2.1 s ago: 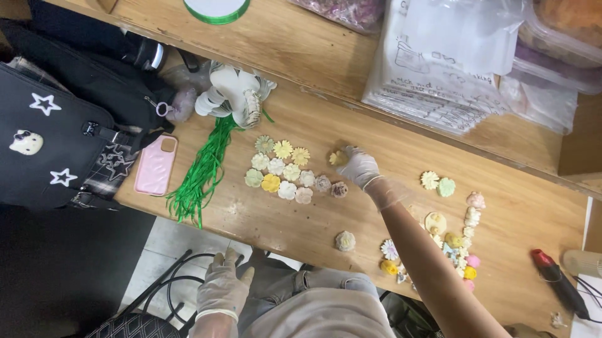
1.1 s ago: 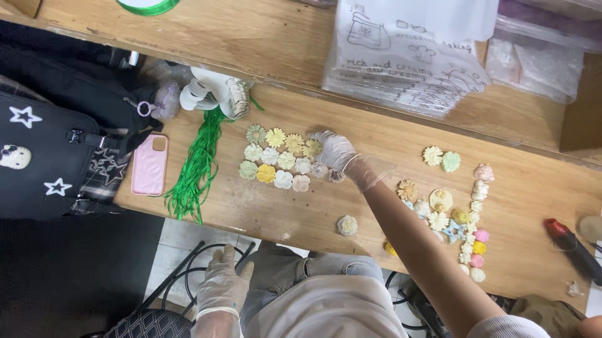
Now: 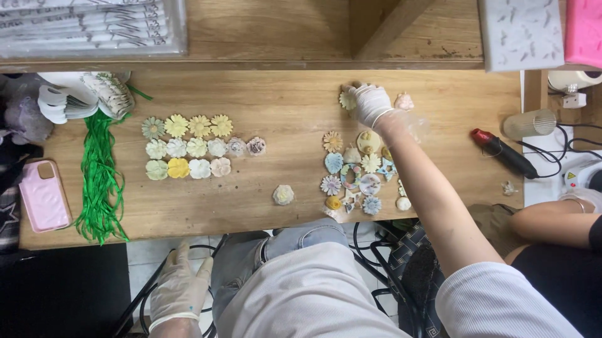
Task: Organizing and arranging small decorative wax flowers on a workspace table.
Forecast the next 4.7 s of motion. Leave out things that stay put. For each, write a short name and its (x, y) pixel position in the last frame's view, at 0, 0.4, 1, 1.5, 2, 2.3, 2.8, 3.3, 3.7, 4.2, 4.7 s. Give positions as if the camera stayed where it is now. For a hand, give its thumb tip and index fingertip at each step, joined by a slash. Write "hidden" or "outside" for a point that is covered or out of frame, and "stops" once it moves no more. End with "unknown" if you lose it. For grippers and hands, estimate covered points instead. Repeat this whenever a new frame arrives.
pale yellow wax daisy: (348, 99) (340, 101) (236, 123) (229, 127) (227, 126) (221, 132) stops
left hand: (210, 259)/(181, 241) (207, 261)/(179, 244) (182, 266)/(153, 253) (170, 266)/(142, 256) (174, 256)/(146, 242) (173, 254)/(146, 237) (193, 237)/(171, 214) (221, 242)/(199, 221) (206, 267)/(181, 252) (185, 272)/(161, 259) (182, 261)/(159, 250)
right hand: (356, 110)/(345, 86) (344, 112)/(343, 92) (246, 136)/(241, 109) (239, 138)/(230, 114) (240, 139)/(229, 115) (247, 133)/(239, 105) (359, 129)/(365, 115) (275, 171)/(281, 139) (245, 162)/(260, 130) (226, 116)/(211, 103) (232, 121)/(212, 113)

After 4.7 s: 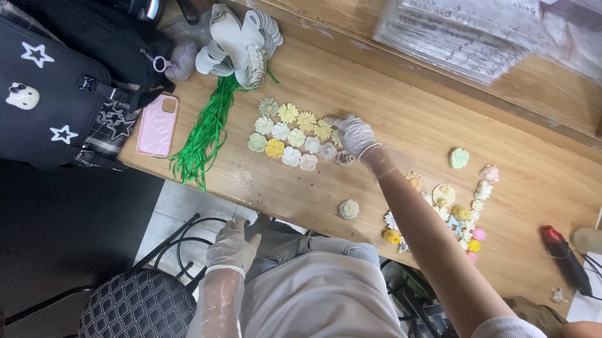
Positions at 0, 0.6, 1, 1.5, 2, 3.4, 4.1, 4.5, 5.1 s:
left hand: (258, 237)/(239, 218) (256, 234)/(238, 217) (254, 235)/(237, 217) (255, 231)/(235, 213) (250, 234)/(229, 218) (218, 206)/(208, 183) (299, 224)/(289, 195) (318, 250)/(300, 224) (298, 234)/(281, 209)
right hand: (340, 131)/(327, 118) (337, 126)/(330, 115) (327, 134)/(327, 117) (332, 120)/(331, 111) (316, 120)/(304, 104) (392, 96)/(396, 89) (487, 222)/(488, 215) (441, 221)/(446, 216) (437, 219)/(456, 219)

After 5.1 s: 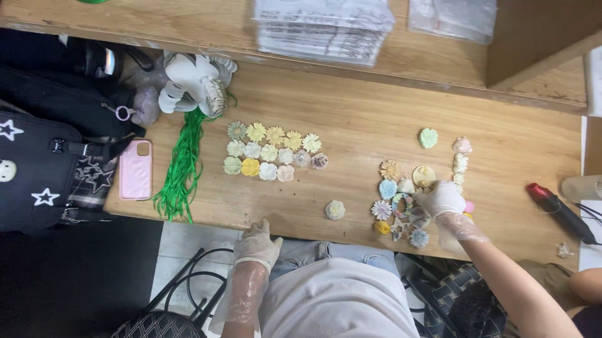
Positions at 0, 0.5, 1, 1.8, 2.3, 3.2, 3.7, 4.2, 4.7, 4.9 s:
cream wax daisy: hidden hidden hidden (433, 184) (311, 190) (303, 191) stops
left hand: (281, 241)/(261, 220) (270, 234)/(253, 213) (267, 228)/(251, 207) (263, 233)/(244, 212) (259, 238)/(240, 220) (255, 198)/(248, 193) (247, 164)/(232, 147) (264, 168)/(249, 138) stops
right hand: (413, 196)/(431, 191) (416, 196)/(431, 196) (415, 199)/(434, 192) (427, 183)/(438, 182) (319, 181)/(315, 178) (311, 156)/(316, 143) (272, 151)/(272, 136) (275, 161)/(270, 145) stops

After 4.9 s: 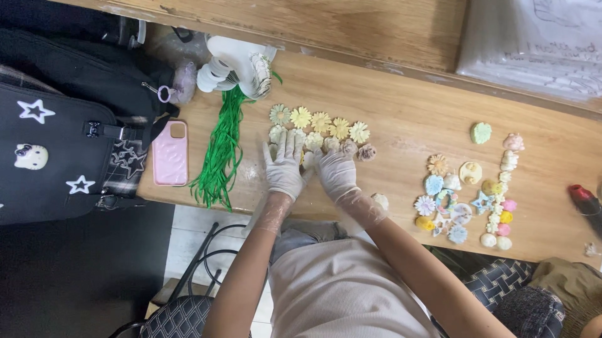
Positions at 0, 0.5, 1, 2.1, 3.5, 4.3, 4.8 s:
pale lilac wax rose: (349, 147) (349, 147) (349, 147) (349, 147) (349, 147) (362, 159) (363, 159)
left hand: (313, 168)/(298, 134) (314, 171)/(299, 134) (316, 172)/(300, 135) (318, 198)/(303, 166) (334, 202)/(327, 167) (332, 205)/(324, 172) (331, 206)/(320, 174)
right hand: (317, 163)/(318, 146) (323, 159)/(318, 141) (315, 159)/(320, 140) (340, 156)/(342, 131) (358, 169)/(366, 152) (363, 150)/(376, 133) (365, 144)/(376, 129)

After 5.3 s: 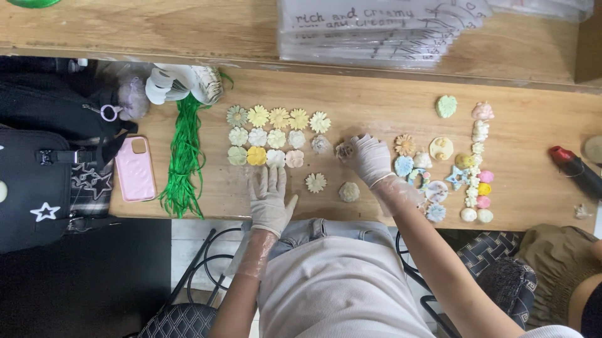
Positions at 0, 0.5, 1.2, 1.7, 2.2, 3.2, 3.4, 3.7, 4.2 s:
cream wax daisy: (316, 182) (312, 183) (338, 121) stops
dark purple speckled wax rose: (344, 151) (342, 150) (342, 150) (342, 150) (342, 150) (343, 151) (343, 151) (337, 144) (336, 142)
left hand: (296, 197)/(280, 167) (297, 197)/(280, 167) (288, 198)/(269, 171) stops
right hand: (343, 162)/(352, 141) (314, 190)/(314, 169) (333, 133)/(338, 110) (329, 133)/(336, 108) (335, 135)/(342, 108) (324, 156)/(334, 133) (341, 160)/(353, 144) (334, 152)/(347, 144) (332, 152)/(347, 142)

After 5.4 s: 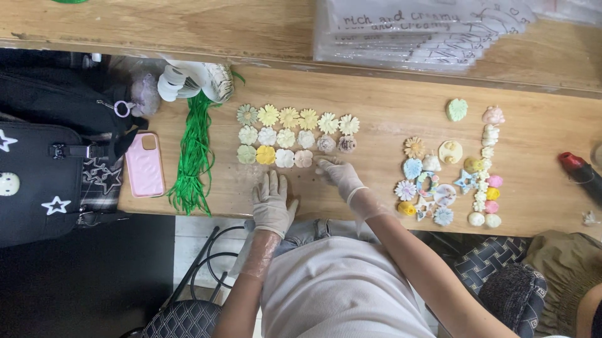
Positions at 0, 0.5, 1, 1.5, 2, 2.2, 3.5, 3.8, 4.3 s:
round off-white wax flower: (355, 191) (355, 191) (355, 191) (355, 191) (355, 191) (355, 191) (347, 205) (338, 200) (315, 172)
left hand: (297, 202)/(281, 175) (291, 200)/(274, 174) (280, 199)/(261, 176) (279, 198)/(262, 174) (280, 197)/(268, 171) (278, 200)/(271, 172) (361, 330)/(305, 261) (279, 274)/(253, 244) (264, 257)/(247, 251)
right hand: (321, 160)/(320, 158) (297, 143)/(306, 131) (283, 145)/(284, 134) (284, 145)/(281, 132) (282, 155)/(276, 138) (305, 175)/(305, 162) (345, 221)/(355, 191) (335, 209)/(343, 191) (309, 176)/(327, 171)

